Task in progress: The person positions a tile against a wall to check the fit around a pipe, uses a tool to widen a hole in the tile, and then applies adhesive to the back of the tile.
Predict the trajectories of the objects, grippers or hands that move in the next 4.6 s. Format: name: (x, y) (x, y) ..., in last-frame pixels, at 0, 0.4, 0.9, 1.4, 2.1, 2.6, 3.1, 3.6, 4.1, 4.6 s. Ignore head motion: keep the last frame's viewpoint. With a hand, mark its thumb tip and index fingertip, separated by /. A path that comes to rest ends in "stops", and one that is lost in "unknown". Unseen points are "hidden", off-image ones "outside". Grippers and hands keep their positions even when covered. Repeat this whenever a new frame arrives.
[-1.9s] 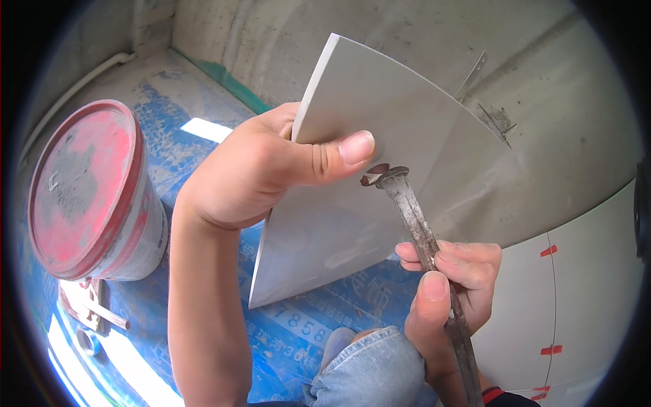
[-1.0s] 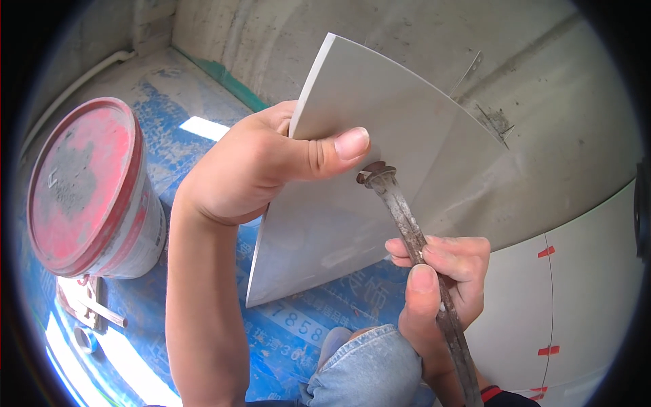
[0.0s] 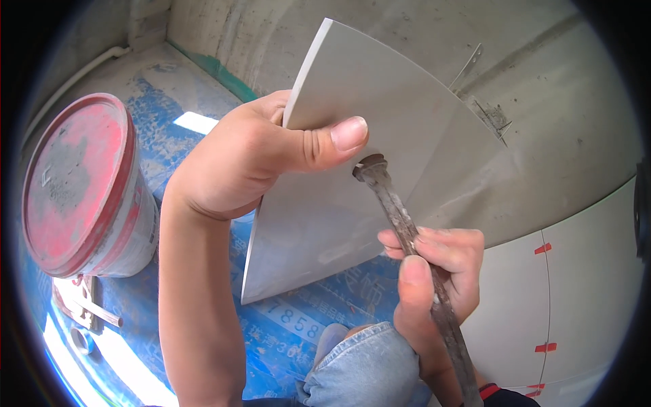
steel chisel: (429, 271) (427, 269) (433, 274) (440, 280) (430, 277) (431, 273) (439, 279) (443, 282) (434, 275) (429, 273)
left hand: (371, 124)/(368, 130) (384, 131)/(371, 123) (381, 127)/(365, 129) (380, 128)/(373, 130) (379, 132)/(373, 130) (378, 129)/(376, 129) (380, 134)/(374, 128) (380, 134)/(374, 127) (382, 135)/(374, 126) (375, 136)/(365, 124)
right hand: (406, 263)/(423, 245) (404, 259)/(420, 241) (409, 263)/(426, 245) (405, 261)/(423, 242) (410, 267)/(422, 245) (413, 262)/(429, 243) (411, 263)/(427, 245) (423, 267)/(437, 248) (420, 260)/(433, 242) (409, 256)/(421, 240)

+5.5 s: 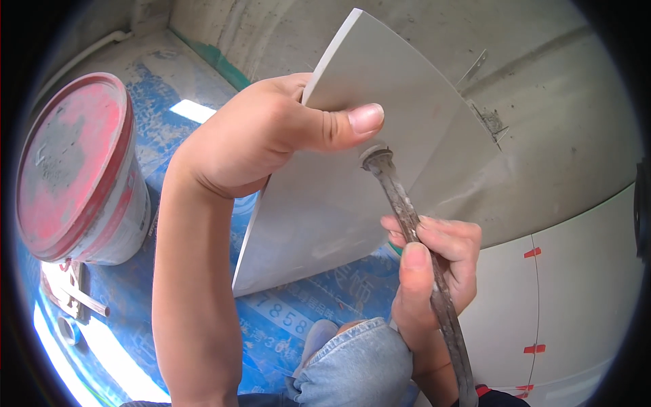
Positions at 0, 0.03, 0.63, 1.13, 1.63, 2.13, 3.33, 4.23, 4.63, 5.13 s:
large pale ceramic tile with a hole: (373, 165) (373, 165) (378, 160) (381, 164) (385, 165) (379, 164) (384, 167) stops
steel chisel: (429, 265) (437, 267) (429, 268) (441, 275) (463, 278) (435, 273) (441, 279) (441, 279) (434, 278) (447, 279)
left hand: (389, 118)/(377, 112) (392, 118)/(379, 112) (384, 116)/(377, 119) (376, 114)/(372, 111) (377, 114)/(370, 108) (381, 117)/(375, 113) (379, 117)/(372, 114) (376, 119)/(371, 114) (381, 119)/(375, 114) (384, 116)/(378, 116)
right hand: (416, 253)/(432, 236) (416, 254)/(432, 236) (404, 245)/(418, 228) (410, 247)/(423, 231) (438, 260)/(452, 244) (420, 250)/(434, 233) (405, 249)/(421, 234) stops

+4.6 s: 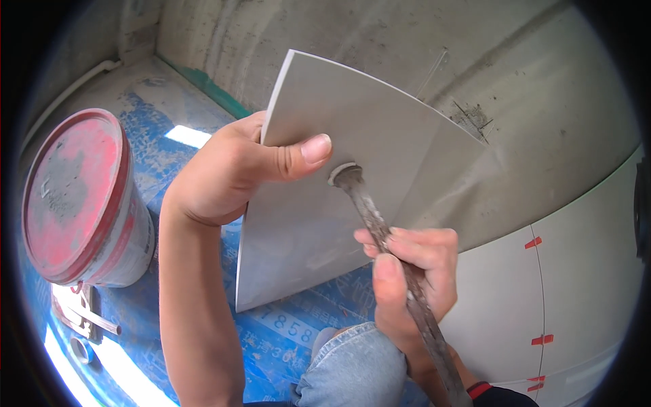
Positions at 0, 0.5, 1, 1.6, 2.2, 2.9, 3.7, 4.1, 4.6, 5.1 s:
large pale ceramic tile with a hole: (346, 181) (349, 182) (345, 184) (345, 187) (340, 187) (345, 185) (375, 185) (365, 199) (355, 215) (419, 290)
steel chisel: (409, 281) (425, 280) (418, 280) (427, 282) (412, 278) (413, 275) (443, 297) (359, 345) outside outside
left hand: (333, 140)/(338, 132) (335, 137)/(341, 134) (335, 138)/(343, 134) (335, 140)/(340, 138) (334, 139)/(340, 134) (337, 136)/(342, 135) (320, 160)/(318, 135) (234, 159)/(229, 142) (112, 199)/(160, 158) (148, 302)/(169, 277)
right hand: (378, 257)/(392, 242) (379, 257)/(391, 240) (389, 261)/(402, 243) (391, 262)/(403, 245) (395, 260)/(405, 243) (389, 258)/(401, 243) (407, 294)/(406, 304) (347, 369)/(350, 370) (439, 229)/(428, 225) (455, 251)/(446, 262)

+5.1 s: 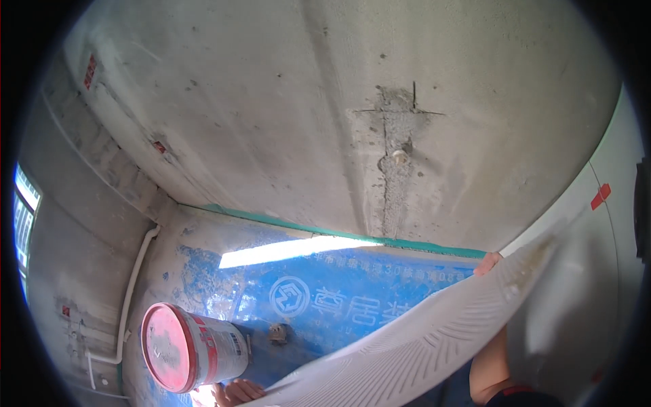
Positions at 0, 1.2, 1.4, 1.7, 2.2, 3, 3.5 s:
large pale ceramic tile with a hole: (417, 351) (390, 316) (401, 319) (403, 349) (396, 374) (382, 344) (380, 351)
left hand: (217, 397)/(227, 383) (251, 262)/(266, 283) (257, 265)/(272, 279) (281, 314)/(281, 293) (283, 339)/(302, 345) (293, 365)/(300, 369) (290, 368)/(298, 370)
right hand: (488, 262)/(484, 275) (526, 298)/(511, 306) (530, 309)/(522, 307) (483, 380)/(482, 361) outside/(442, 403) outside outside

